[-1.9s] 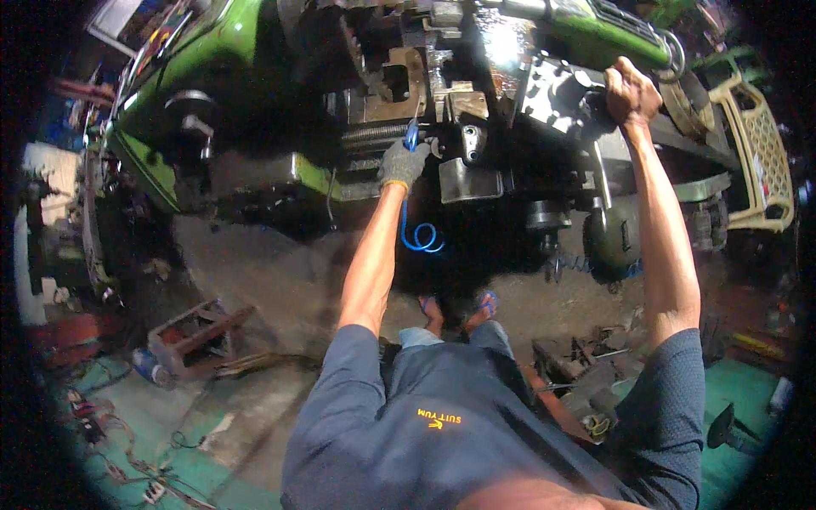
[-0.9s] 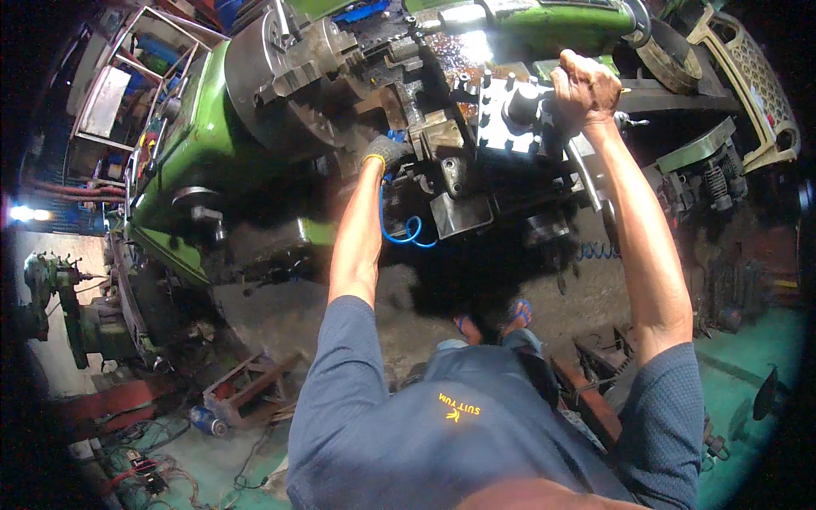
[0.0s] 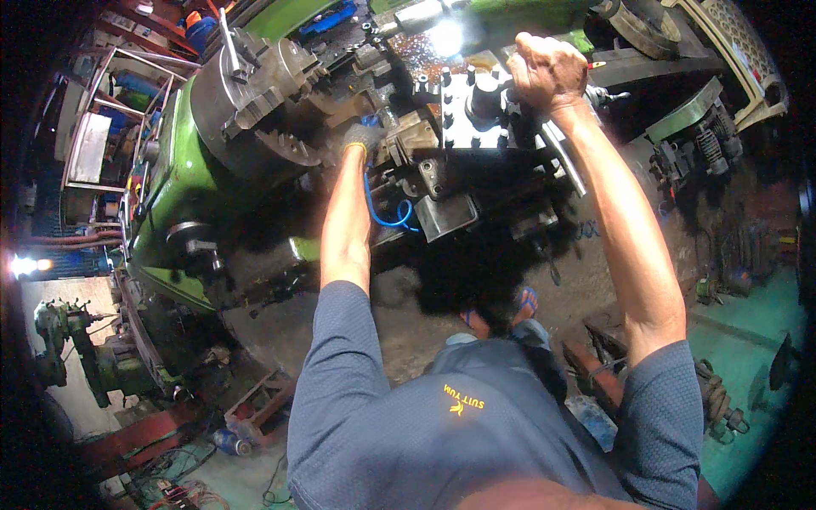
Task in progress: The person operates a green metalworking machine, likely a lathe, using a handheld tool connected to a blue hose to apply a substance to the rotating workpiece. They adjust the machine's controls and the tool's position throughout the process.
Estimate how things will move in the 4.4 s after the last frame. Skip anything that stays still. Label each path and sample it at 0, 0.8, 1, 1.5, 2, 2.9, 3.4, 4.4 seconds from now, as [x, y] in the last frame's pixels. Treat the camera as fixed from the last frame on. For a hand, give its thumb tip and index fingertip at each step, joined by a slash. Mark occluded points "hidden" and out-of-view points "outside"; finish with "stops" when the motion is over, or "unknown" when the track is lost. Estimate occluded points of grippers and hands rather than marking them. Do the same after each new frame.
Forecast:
blue air blow gun with coiled hose: [370, 121] [365, 104] [362, 99] [373, 85] [374, 85] [366, 87] [360, 88] hidden
left hand: [387, 134]/[370, 137] [380, 118]/[368, 116] [377, 112]/[364, 108] [386, 86]/[370, 92] [379, 91]/[366, 94] [379, 88]/[362, 94] [379, 90]/[359, 97] unknown
right hand: [513, 52]/[525, 51] [508, 54]/[517, 46] [503, 53]/[510, 47] [499, 56]/[511, 52] [488, 64]/[503, 61] stops

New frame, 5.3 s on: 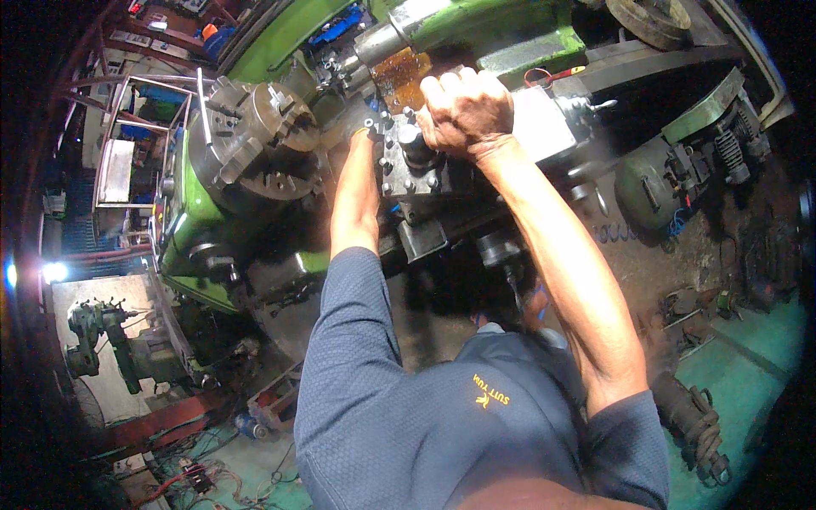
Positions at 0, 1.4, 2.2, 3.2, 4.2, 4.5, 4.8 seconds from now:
right hand: [426, 105]/[436, 95] [431, 97]/[443, 94] [433, 90]/[442, 94] [431, 94]/[442, 94] [423, 92]/[435, 95] [421, 93]/[436, 90] [413, 94]/[427, 98]

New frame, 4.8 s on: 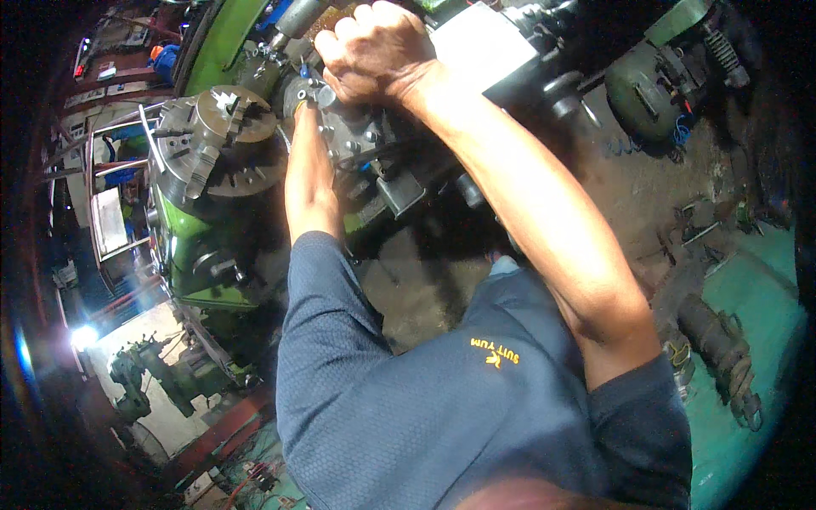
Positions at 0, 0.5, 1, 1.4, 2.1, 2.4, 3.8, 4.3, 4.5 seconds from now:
blue air blow gun with coiled hose: [305, 71] [314, 62] [305, 68] [301, 73] [298, 82] [306, 73] [322, 77] [319, 91] [311, 99]
left hand: [319, 84]/[303, 91] [324, 81]/[310, 88] [317, 75]/[305, 81] [314, 75]/[303, 82] [310, 81]/[301, 89] [315, 84]/[306, 87] [326, 83]/[315, 84] [330, 95]/[319, 101] [322, 105]/[314, 110]
right hand: [327, 53]/[343, 51] [331, 56]/[348, 49] [337, 56]/[351, 48] [337, 59]/[349, 52] [334, 65]/[349, 55] [336, 66]/[349, 56] [345, 62]/[354, 46] [354, 49]/[363, 34] [351, 54]/[360, 38]

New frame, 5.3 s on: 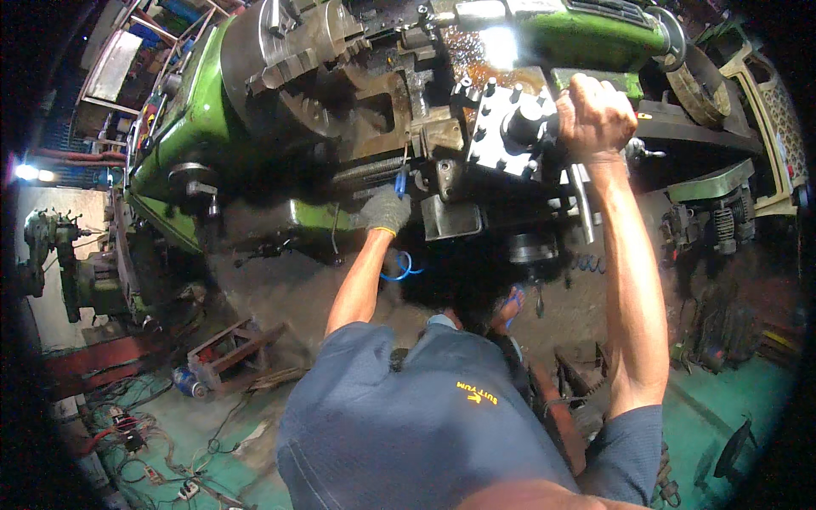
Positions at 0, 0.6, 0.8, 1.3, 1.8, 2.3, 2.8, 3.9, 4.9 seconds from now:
blue air blow gun with coiled hose: [400, 182] [402, 161] [403, 149] [388, 124] [403, 126] [389, 119] [377, 119] [382, 112] [340, 140]
left hand: [406, 197]/[391, 197] [406, 173]/[394, 174] [406, 163]/[397, 162] [393, 137]/[380, 136] [404, 139]/[395, 139] [399, 131]/[385, 133] [386, 125]/[374, 127] [393, 123]/[378, 121] [360, 145]/[346, 147]

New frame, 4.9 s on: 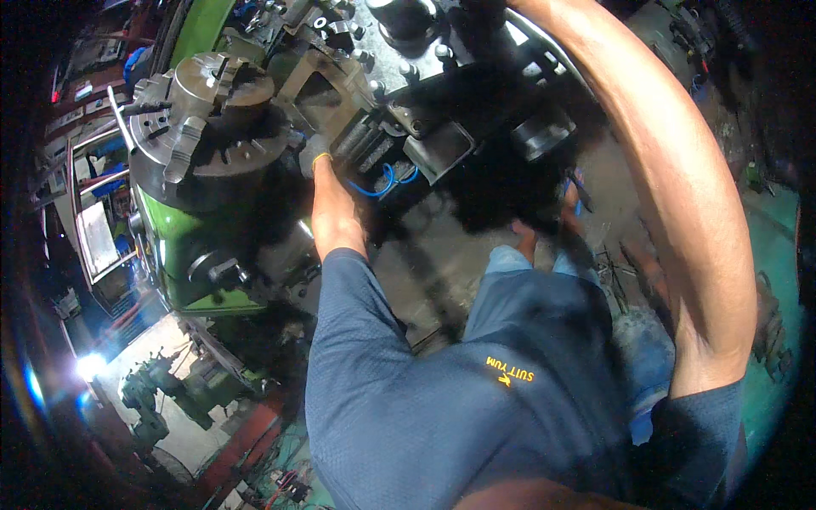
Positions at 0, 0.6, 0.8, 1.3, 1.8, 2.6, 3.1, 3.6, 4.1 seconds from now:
blue air blow gun with coiled hose: [306, 140] [304, 148] [311, 159] [320, 164] [347, 166] [361, 145] [379, 169] [389, 159] [365, 178]
left hand: [325, 132]/[317, 142] [323, 150]/[314, 158] [329, 156]/[319, 166] [336, 165]/[328, 176] [363, 172]/[355, 182] [382, 148]/[369, 159] [397, 172]/[390, 182] [407, 168]/[396, 176] [386, 180]/[378, 186]

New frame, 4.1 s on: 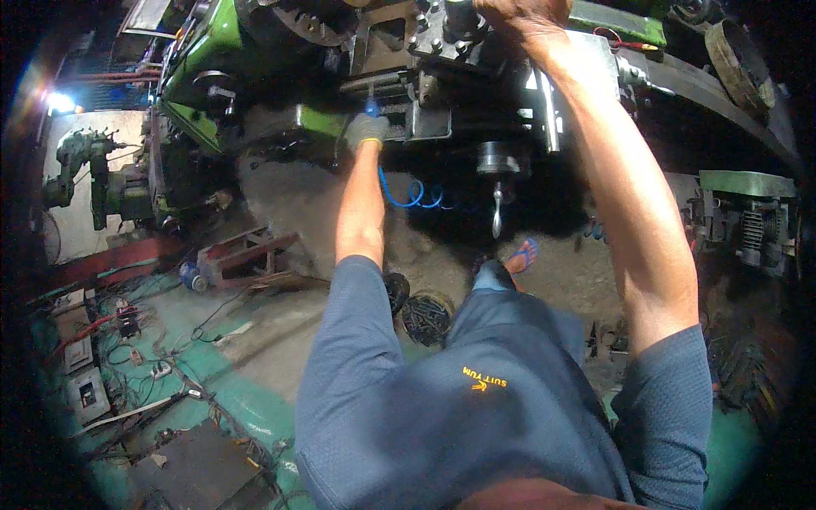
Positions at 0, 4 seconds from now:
left hand: [383, 119]/[374, 121] [399, 110]/[394, 119]

